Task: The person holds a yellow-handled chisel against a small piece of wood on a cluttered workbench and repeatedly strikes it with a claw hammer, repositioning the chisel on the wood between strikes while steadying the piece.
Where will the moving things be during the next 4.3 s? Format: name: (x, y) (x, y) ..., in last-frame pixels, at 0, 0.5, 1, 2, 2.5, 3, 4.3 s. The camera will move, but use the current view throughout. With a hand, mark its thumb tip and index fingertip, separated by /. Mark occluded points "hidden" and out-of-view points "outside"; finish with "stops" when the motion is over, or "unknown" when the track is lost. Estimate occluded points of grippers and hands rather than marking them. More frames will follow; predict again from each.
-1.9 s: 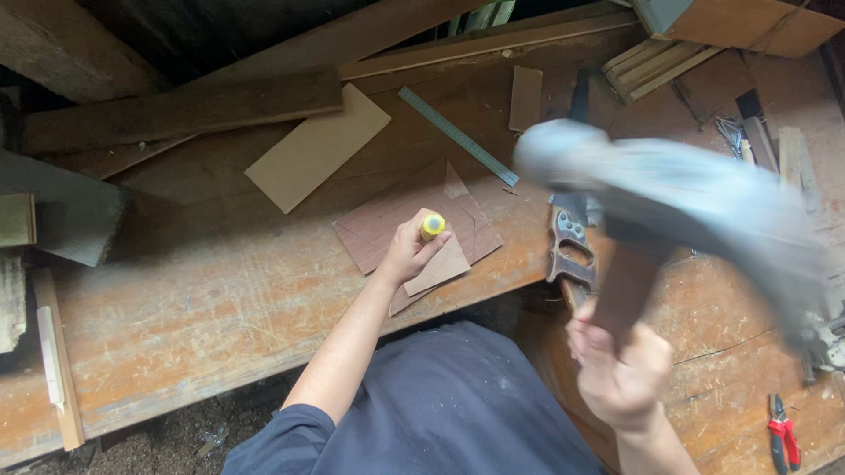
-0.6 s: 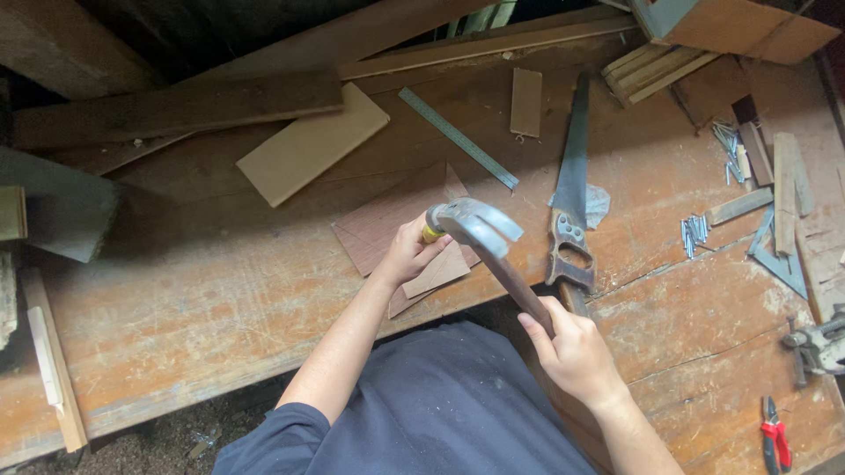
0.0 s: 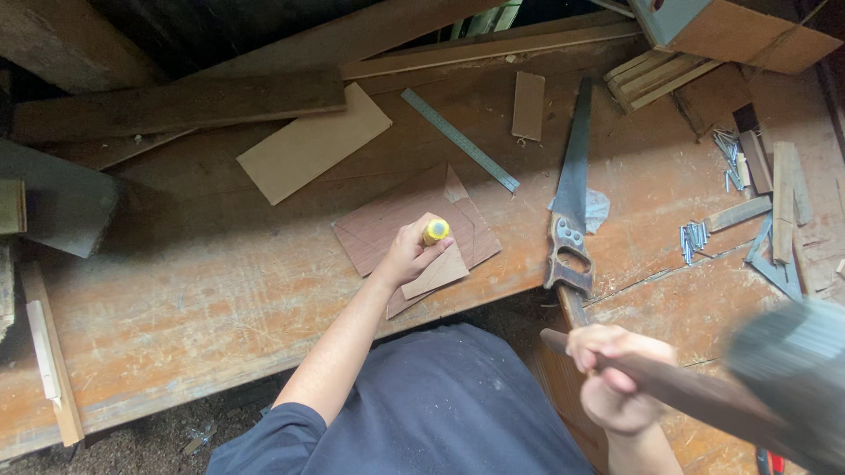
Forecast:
claw hammer with wooden handle: (753, 409) (529, 259) (577, 280) (502, 261) (569, 240) (492, 260) (508, 273)
left hand: (451, 241)/(442, 234) (465, 243)/(459, 234) (463, 235)/(459, 220) (457, 240)/(460, 228) (463, 228)/(457, 220) (456, 233)/(455, 222) (461, 252)/(459, 235)
right hand: (613, 383)/(616, 346) (544, 337)/(535, 335) (563, 313)/(564, 303) (551, 313)/(556, 301) (582, 300)/(566, 292) (531, 306)/(535, 291) (543, 337)/(543, 332)

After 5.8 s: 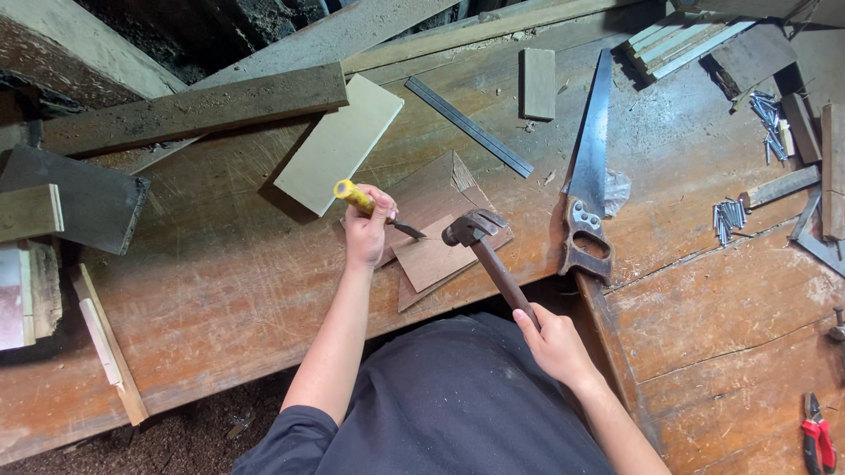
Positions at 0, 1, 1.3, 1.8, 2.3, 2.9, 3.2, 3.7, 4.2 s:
claw hammer with wooden handle: (491, 261) (658, 235) (509, 246) (491, 238) (478, 250) (641, 240) (491, 241) (751, 293) (489, 238)
yellow-handled chisel: (370, 207) (433, 221) (432, 217) (431, 222) (422, 231) (433, 215) (431, 222) (436, 218) (432, 224)
left hand: (384, 196)/(378, 196) (457, 226)/(442, 220) (455, 222)/(445, 211) (450, 224)/(443, 214) (445, 227)/(447, 221) (451, 221)/(439, 214) (451, 225)/(446, 202) (453, 223)/(443, 216) (454, 226)/(450, 208)
right hand: (518, 313)/(523, 323) (661, 347)/(633, 335) (546, 306)/(557, 293) (533, 314)/(528, 311) (517, 306)/(527, 295) (604, 315)/(598, 302) (533, 306)/(542, 295) (677, 351)/(639, 312) (529, 307)/(534, 306)

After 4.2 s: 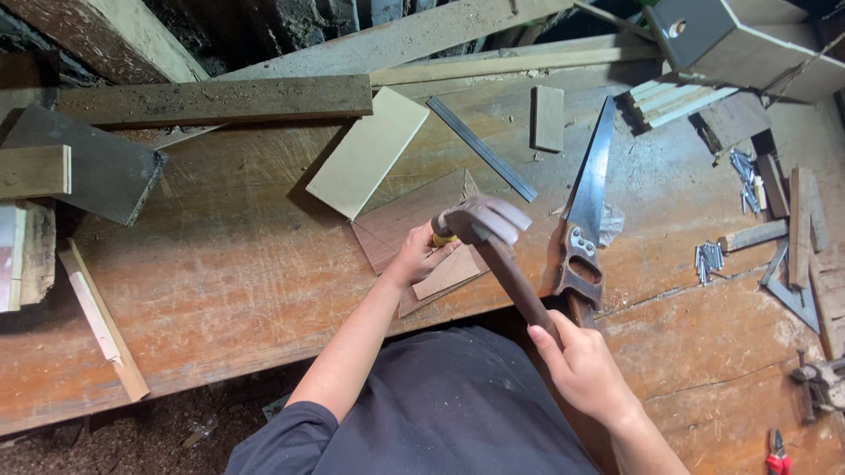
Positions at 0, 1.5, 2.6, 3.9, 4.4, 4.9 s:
claw hammer with wooden handle: (499, 259) (519, 261) (504, 254) (503, 257) (495, 271) (498, 270)
yellow-handled chisel: (438, 239) (440, 233) (436, 231) (421, 220) (349, 207) (406, 207)
left hand: (460, 244)/(457, 225) (455, 240)/(449, 229) (460, 232)/(459, 218) (444, 224)/(437, 219) (363, 192)/(347, 191) (429, 213)/(417, 210)
right hand: (535, 332)/(538, 331) (544, 319)/(555, 303) (549, 316)/(554, 308) (515, 304)/(514, 313) (508, 312)/(509, 323) (508, 313)/(509, 325)

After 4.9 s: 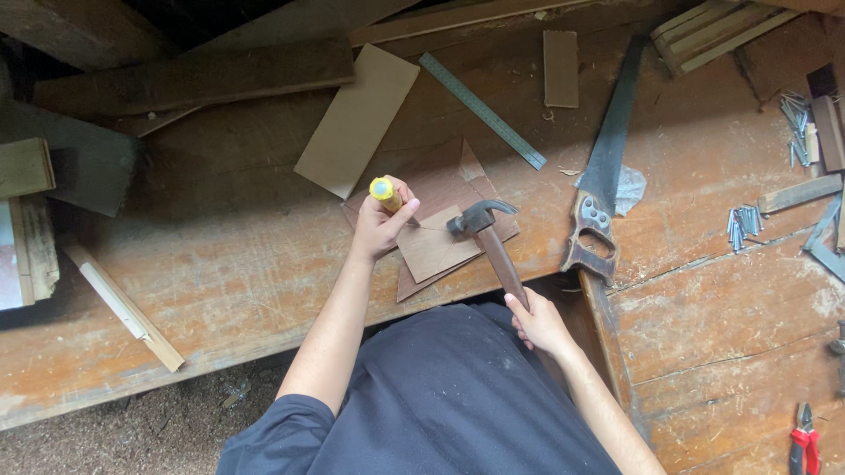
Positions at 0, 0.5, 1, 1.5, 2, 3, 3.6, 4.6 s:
claw hammer with wooden handle: (496, 253) (496, 255) (590, 197) (480, 232) (732, 272) (740, 332) (527, 249) (683, 250)
yellow-handled chisel: (391, 199) (406, 203) (420, 206) (420, 212) (425, 207) (430, 213) stops
left hand: (416, 204)/(403, 201) (430, 211)/(421, 209) (439, 213)/(429, 209) (440, 215)/(437, 201) (441, 216)/(432, 206) (446, 223)/(439, 212) (443, 224)/(437, 208) (448, 224)/(442, 215)
right hand: (507, 298)/(509, 309) (507, 300)/(506, 305) (579, 279)/(566, 280) (522, 294)/(535, 280) (639, 336)/(621, 311) (644, 345)/(616, 326) (544, 336)/(539, 325) (629, 356)/(616, 341)

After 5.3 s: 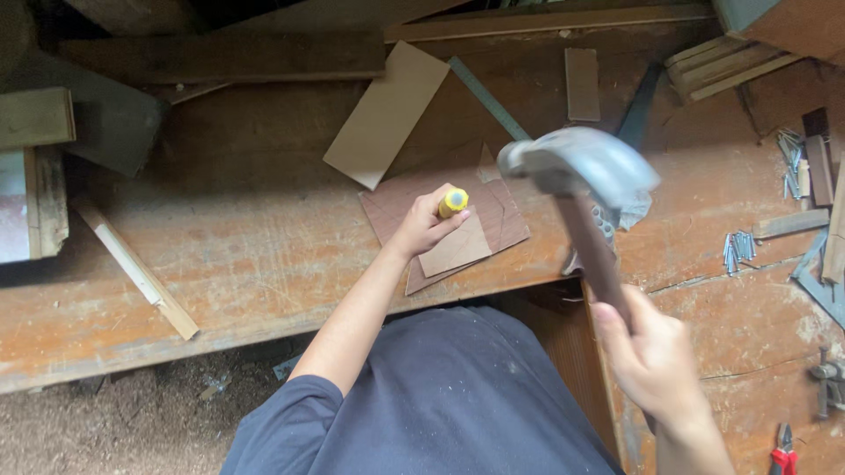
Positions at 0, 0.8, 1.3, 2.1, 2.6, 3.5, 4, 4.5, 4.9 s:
claw hammer with wooden handle: (578, 214) (519, 235) (505, 239) (512, 232) (518, 228) (504, 254) (508, 253) stops
yellow-handled chisel: (450, 205) (451, 206) (447, 210) (448, 210) (411, 195) (417, 194) (425, 200) (431, 200) (445, 207)
left hand: (467, 215)/(460, 208) (465, 216)/(463, 206) (464, 216)/(464, 207) (467, 216)/(460, 208) (435, 196)/(427, 193) (443, 201)/(433, 199) (454, 205)/(442, 201) (458, 205)/(446, 203) (469, 213)/(458, 212)
right hand: (601, 308)/(603, 303) (557, 316)/(560, 298) (538, 306)/(545, 294) (543, 298)/(556, 287) (523, 281)/(520, 295) (518, 296)/(520, 302) stops

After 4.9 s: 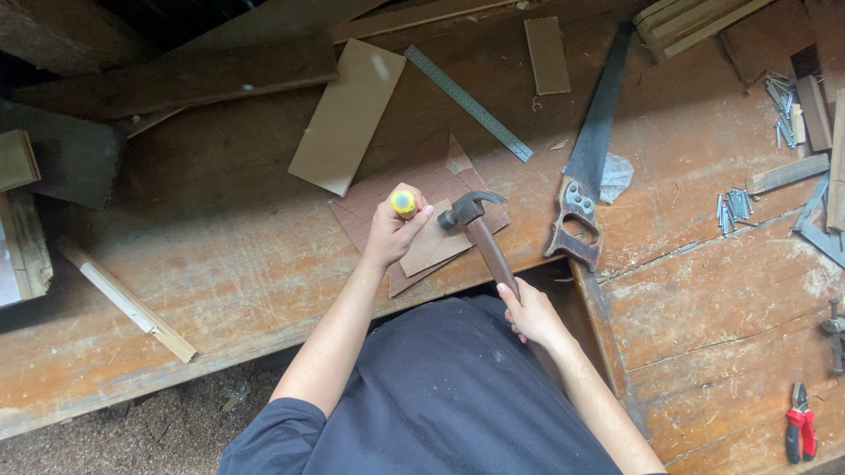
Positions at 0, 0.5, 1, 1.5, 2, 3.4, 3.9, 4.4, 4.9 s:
claw hammer with wooden handle: (486, 244) (485, 245) (482, 245) (737, 262) (491, 229) (781, 320) (528, 225) (595, 220) (509, 232)
yellow-handled chisel: (405, 206) (392, 196) (425, 207) (422, 212) (423, 217) (434, 198) stops
left hand: (430, 210)/(420, 210) (419, 198)/(409, 196) (445, 210)/(435, 205) (440, 215)/(431, 208) (440, 223)/(433, 212) (447, 206)/(443, 193) stops
right hand: (500, 287)/(499, 291) (500, 288)/(500, 290) (495, 290)/(496, 294) (638, 318)/(625, 283) (527, 302)/(527, 279) (753, 349)/(681, 315) (544, 281)/(541, 289) (604, 295)/(582, 295) (545, 284)/(547, 283)

